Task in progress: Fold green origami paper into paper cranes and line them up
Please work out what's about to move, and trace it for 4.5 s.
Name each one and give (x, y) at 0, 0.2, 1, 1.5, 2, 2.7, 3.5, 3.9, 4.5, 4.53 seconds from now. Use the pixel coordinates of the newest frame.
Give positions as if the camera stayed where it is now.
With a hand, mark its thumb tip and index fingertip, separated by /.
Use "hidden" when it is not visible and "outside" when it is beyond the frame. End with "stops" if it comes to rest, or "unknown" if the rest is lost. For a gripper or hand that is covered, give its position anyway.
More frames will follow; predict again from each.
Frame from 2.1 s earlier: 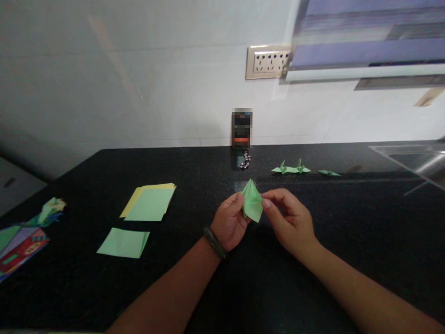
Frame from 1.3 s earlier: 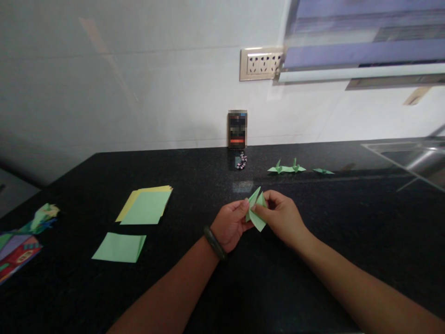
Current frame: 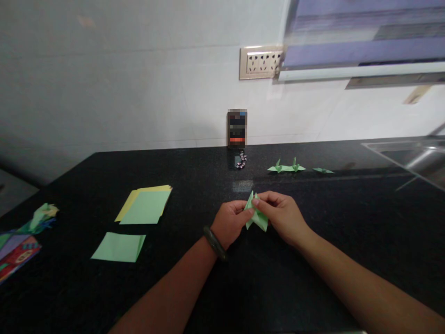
partly folded green origami paper: (256, 212) (257, 215) (256, 216) (257, 218) (242, 196) (240, 195) (247, 204) (249, 205) (247, 202) (246, 202)
left hand: (258, 210)/(261, 211) (262, 213)/(263, 212) (259, 210)/(260, 213) (259, 208)/(260, 216) (243, 194)/(247, 197) (239, 193)/(244, 193) (250, 204)/(254, 202) (247, 203)/(252, 197) stops
right hand: (253, 202)/(251, 203) (253, 203)/(252, 205) (253, 200)/(251, 204) (254, 200)/(255, 206) (252, 210)/(257, 194) (249, 212)/(250, 214) (249, 207)/(252, 201) (253, 203)/(254, 208) (250, 203)/(257, 211) (250, 204)/(256, 211)

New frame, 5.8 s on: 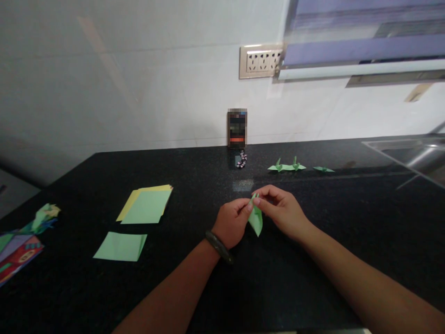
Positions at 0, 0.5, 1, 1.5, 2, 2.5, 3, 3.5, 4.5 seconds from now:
left hand: (253, 204)/(259, 205) (255, 206)/(256, 210) (248, 200)/(248, 202) (249, 201)/(246, 195) (250, 203)/(250, 198) (254, 204)/(255, 204) (254, 206)/(255, 209) (253, 204)/(254, 209) (253, 206)/(251, 209)
right hand: (254, 200)/(254, 196) (254, 200)/(254, 202) (262, 189)/(267, 198) (262, 201)/(258, 193) (262, 204)/(257, 204) (262, 206)/(254, 204) (263, 208)/(256, 206) (261, 208)/(254, 205) (256, 210)/(253, 214)

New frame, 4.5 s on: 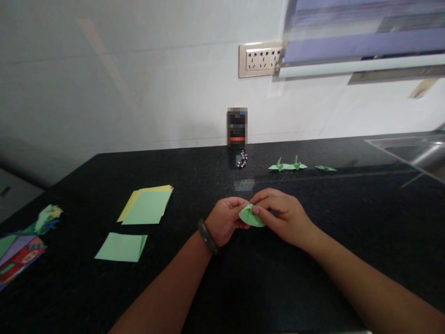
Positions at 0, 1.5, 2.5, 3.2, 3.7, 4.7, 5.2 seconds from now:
left hand: (253, 206)/(251, 209) (253, 211)/(253, 212) (255, 211)/(253, 217) (259, 212)/(255, 219) (261, 216)/(256, 223) (260, 216)/(253, 224) (255, 210)/(247, 202)
right hand: (256, 210)/(253, 215) (252, 206)/(250, 206) (251, 204)/(255, 211) (251, 205)/(252, 206) (252, 210)/(254, 207) (255, 201)/(262, 210) (250, 207)/(253, 207)

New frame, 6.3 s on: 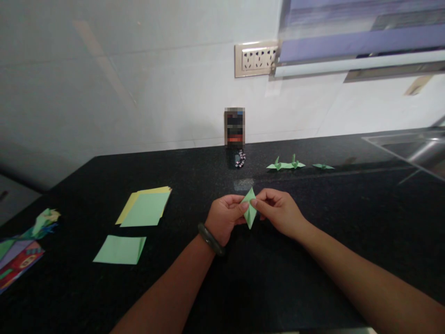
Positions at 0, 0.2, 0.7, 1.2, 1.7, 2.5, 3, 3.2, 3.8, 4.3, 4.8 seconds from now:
partly folded green origami paper: (250, 208) (249, 208) (248, 208) (248, 208) (254, 217) (255, 219) (253, 214) (244, 204) (241, 202) (239, 196) (242, 195)
left hand: (253, 203)/(250, 201) (252, 203)/(248, 203) (251, 203)/(248, 205) (251, 202)/(248, 205) (257, 208)/(254, 212) (261, 213)/(255, 216) (257, 209)/(251, 212) (247, 200)/(246, 203) (245, 199)/(240, 200) (244, 197)/(238, 195) (247, 199)/(239, 200)
right hand: (251, 202)/(256, 208) (251, 203)/(256, 209) (251, 203)/(254, 209) (250, 204)/(254, 208) (249, 206)/(254, 205) (259, 190)/(258, 204) (249, 202)/(256, 207) (245, 206)/(253, 211) (244, 214)/(251, 219) (250, 201)/(256, 207) (249, 199)/(254, 208)

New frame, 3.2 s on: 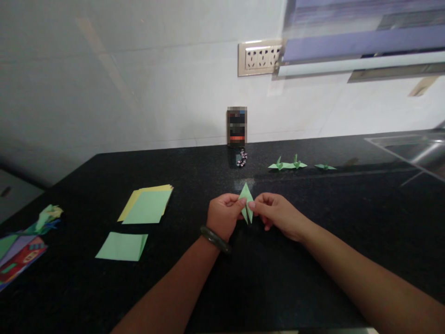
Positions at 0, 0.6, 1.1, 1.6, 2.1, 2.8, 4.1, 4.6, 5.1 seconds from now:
partly folded green origami paper: (246, 203) (243, 201) (241, 195) (244, 194) (240, 192) (246, 199) (250, 219) (248, 222) (250, 205)
left hand: (249, 200)/(248, 202) (247, 198)/(242, 199) (246, 196)/(240, 194) (249, 199)/(241, 199) (246, 196)/(238, 197) (250, 199)/(234, 182) (253, 204)/(256, 211) (256, 208)/(256, 214) (258, 206)/(255, 211)
right hand: (247, 205)/(255, 210) (246, 213)/(253, 219) (252, 200)/(258, 206) (251, 198)/(256, 207) (269, 183)/(265, 189) (253, 201)/(254, 201) (256, 202)/(256, 206) (256, 201)/(258, 211) (259, 191)/(261, 197)

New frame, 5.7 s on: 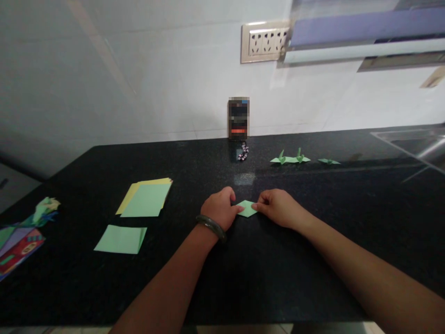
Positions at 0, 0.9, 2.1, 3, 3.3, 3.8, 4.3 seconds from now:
left hand: (240, 208)/(235, 202) (244, 218)/(247, 214) (241, 208)/(244, 213) (242, 217)/(249, 214) (244, 216)/(248, 214) (242, 220)/(246, 216) (237, 212)/(244, 205)
right hand: (255, 205)/(262, 211) (256, 213)/(251, 216) (254, 208)/(255, 215) (255, 209)/(257, 214) (260, 212)/(252, 210) (261, 221)/(260, 221) (259, 218)/(258, 225)

